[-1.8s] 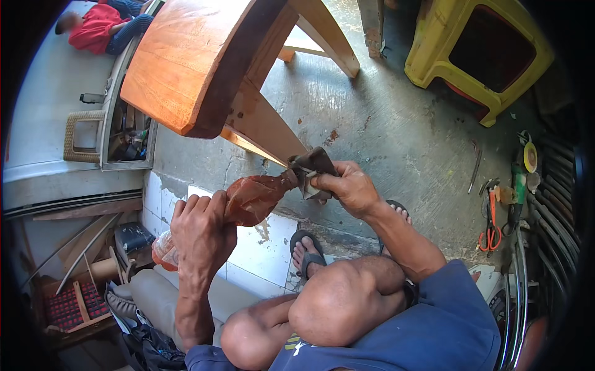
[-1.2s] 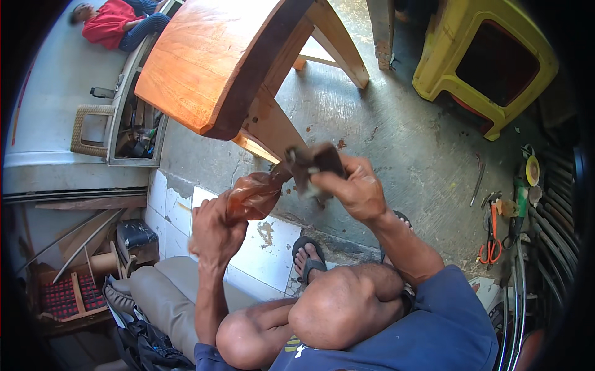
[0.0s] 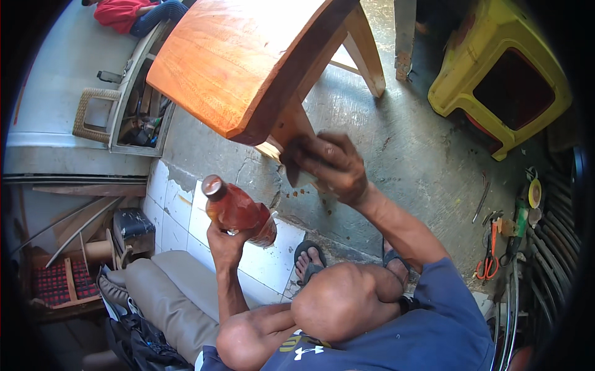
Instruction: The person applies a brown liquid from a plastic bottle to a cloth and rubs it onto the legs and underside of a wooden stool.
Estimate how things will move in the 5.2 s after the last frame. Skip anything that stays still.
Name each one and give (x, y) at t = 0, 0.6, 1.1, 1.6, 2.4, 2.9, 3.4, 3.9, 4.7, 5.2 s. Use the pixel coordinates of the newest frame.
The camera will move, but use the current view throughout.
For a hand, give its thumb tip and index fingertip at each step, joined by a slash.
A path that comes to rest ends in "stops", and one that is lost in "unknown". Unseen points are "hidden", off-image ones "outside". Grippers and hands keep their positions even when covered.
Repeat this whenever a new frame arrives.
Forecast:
plastic bottle of brown liquid: (240, 213) (235, 207) (252, 228) (256, 231) (256, 229) (264, 219) (263, 231) (264, 230) (255, 233) (259, 232)
dark stained cloth: (297, 158) (270, 141) (323, 205) (321, 199) (322, 202) (341, 199) (327, 197) (320, 181) (303, 169) (320, 188)
left hand: (254, 227)/(235, 206) (249, 223)/(229, 200) (257, 244)/(246, 221) (252, 235)/(250, 216) (254, 226)/(252, 216) (267, 232)/(257, 215) (274, 243)/(258, 220) (274, 244)/(258, 221) (266, 247)/(250, 225) (271, 249)/(257, 228)
right hand: (312, 169)/(298, 159) (290, 152)/(269, 137) (330, 212)/(321, 203) (324, 205)/(318, 206) (322, 211)/(317, 211) (339, 204)/(336, 203) (323, 194)/(322, 195) (317, 181)/(313, 182) (304, 180)/(303, 168) (318, 184)/(320, 188)

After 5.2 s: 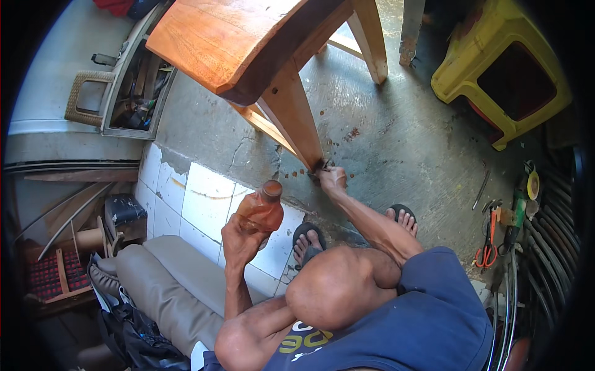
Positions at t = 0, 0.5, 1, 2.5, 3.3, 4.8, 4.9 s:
plastic bottle of brown liquid: (258, 212) (253, 218) (258, 216) (253, 230) (254, 231) (249, 212) (249, 211)
dark stained cloth: (320, 170) (354, 167) (332, 166) (309, 197) (309, 198) (316, 173) (315, 171)
left hand: (271, 231)/(256, 208) (268, 232)/(252, 211) (270, 232)/(254, 212) (251, 224)/(251, 223) (250, 231)/(251, 227) (261, 223)/(244, 205) (261, 223)/(243, 205)
right hand: (318, 165)/(319, 170) (356, 173)/(356, 165) (330, 168)/(328, 170) (312, 204)/(306, 207) (312, 205)/(307, 208) (313, 172)/(313, 168) (312, 170)/(311, 166)

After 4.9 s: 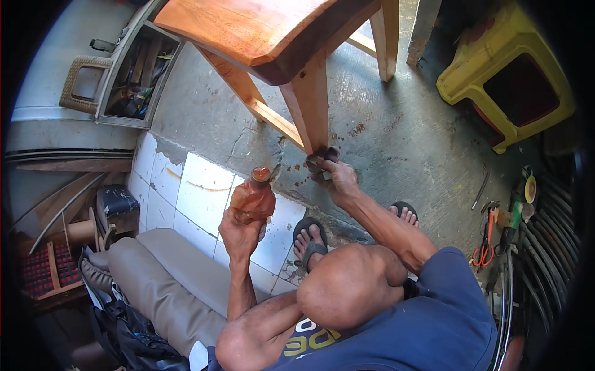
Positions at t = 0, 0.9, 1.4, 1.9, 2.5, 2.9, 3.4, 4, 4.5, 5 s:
dark stained cloth: (322, 163) (319, 77) (330, 106) (302, 89) (313, 144) (311, 160) (322, 158) (310, 150) stops
right hand: (319, 162)/(318, 158) (324, 75)/(313, 67) (332, 123)/(327, 102) (313, 111)/(318, 82) (312, 156)/(313, 146) (310, 163)/(312, 168) (319, 157)/(320, 164) (314, 156)/(312, 155) (318, 156)/(306, 146) (320, 155)/(306, 140)

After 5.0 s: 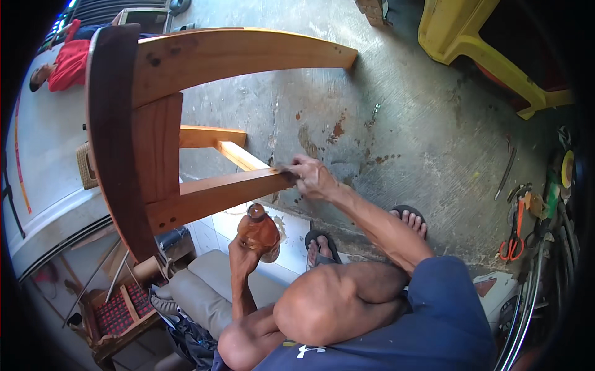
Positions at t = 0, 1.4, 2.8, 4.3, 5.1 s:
plastic bottle of brown liquid: (258, 233) (317, 211) (279, 221) (270, 240) (269, 245)
dark stained cloth: (287, 171) (382, 198) (346, 193) (242, 176) (290, 166)
left hand: (270, 247)/(256, 228) (302, 231)/(310, 208) (277, 225)/(275, 217) (282, 247)/(267, 235) (281, 254)/(265, 242)
right hand: (300, 176)/(281, 166) (374, 207)/(368, 193) (343, 200)/(344, 200) (260, 183)/(237, 174) (299, 171)/(285, 162)

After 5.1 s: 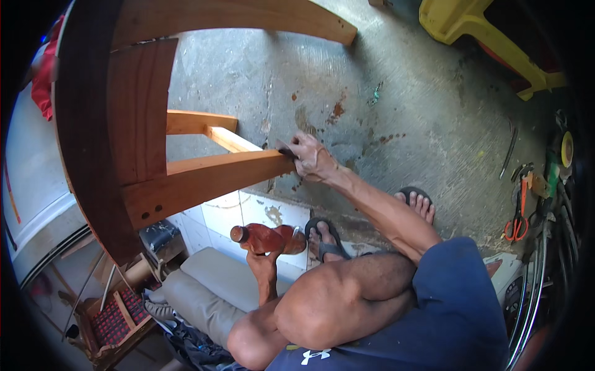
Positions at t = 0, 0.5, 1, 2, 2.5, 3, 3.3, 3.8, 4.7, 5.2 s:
plastic bottle of brown liquid: (269, 239) (268, 238) (263, 244) (255, 253) (260, 254) (262, 263) stops
dark stained cloth: (288, 153) (281, 154) (252, 125) (249, 153) (271, 156) (265, 156) (268, 158) (267, 160) (262, 158) (215, 140)
left hand: (281, 248)/(264, 236) (283, 245)/(265, 233) (277, 250)/(258, 239) (267, 260)/(255, 251) (270, 263)/(257, 251) (273, 270)/(257, 259) (272, 273)/(257, 264) (271, 268)/(259, 259) stops
right hand: (298, 158)/(283, 149) (291, 161)/(272, 153) (263, 136)/(262, 137) (256, 146)/(244, 151) (278, 154)/(270, 162) (268, 151)/(256, 156) (273, 156)/(266, 160) (270, 153)/(264, 158) (275, 150)/(261, 153) (221, 134)/(208, 137)

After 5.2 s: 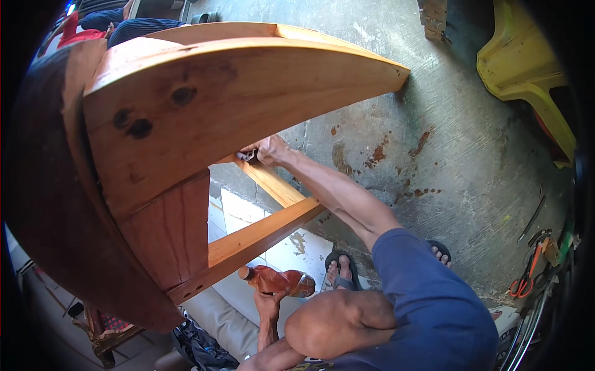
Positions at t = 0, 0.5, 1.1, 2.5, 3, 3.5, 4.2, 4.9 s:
plastic bottle of brown liquid: (278, 282) (282, 284) (281, 282) (289, 269) (288, 270) (290, 269) (287, 273) (275, 279)
dark stained cloth: (248, 155) (283, 167) (270, 159) (341, 235) (332, 239) (328, 187) (226, 234) (379, 216)
left hand: (289, 289)/(277, 277) (291, 290)/(280, 279) (289, 290)/(278, 279) (288, 275)/(284, 267) (288, 276)/(283, 267) (298, 280)/(285, 269) (299, 284)/(284, 271) (294, 286)/(272, 256)
right hand: (255, 150)/(241, 152) (294, 170)/(288, 170) (269, 159)/(269, 154) (340, 242)/(340, 241) (335, 247)/(334, 248) (332, 191)/(333, 189) (241, 251)/(228, 237) (377, 221)/(375, 220)

